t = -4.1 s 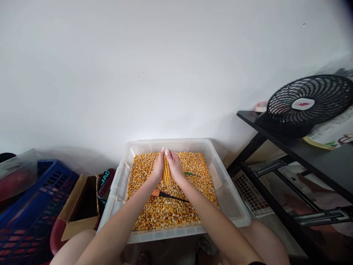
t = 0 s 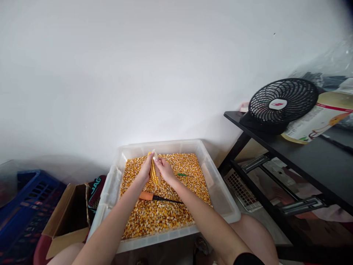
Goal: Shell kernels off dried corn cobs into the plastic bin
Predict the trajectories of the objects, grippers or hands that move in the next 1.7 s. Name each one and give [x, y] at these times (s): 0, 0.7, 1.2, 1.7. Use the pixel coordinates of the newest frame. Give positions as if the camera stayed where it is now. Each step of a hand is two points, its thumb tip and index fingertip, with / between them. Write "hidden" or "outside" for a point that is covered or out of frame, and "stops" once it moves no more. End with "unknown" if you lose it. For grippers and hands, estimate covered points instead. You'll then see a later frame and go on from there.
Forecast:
dried yellow corn cob: [154, 170] [155, 171] [143, 162] [142, 162]
left hand: [154, 153]/[158, 156] [157, 155]/[160, 157] [140, 149]/[143, 154] [137, 150]/[142, 154]
right hand: [156, 160]/[153, 161] [160, 158]/[155, 166] [147, 166]/[145, 168] unknown

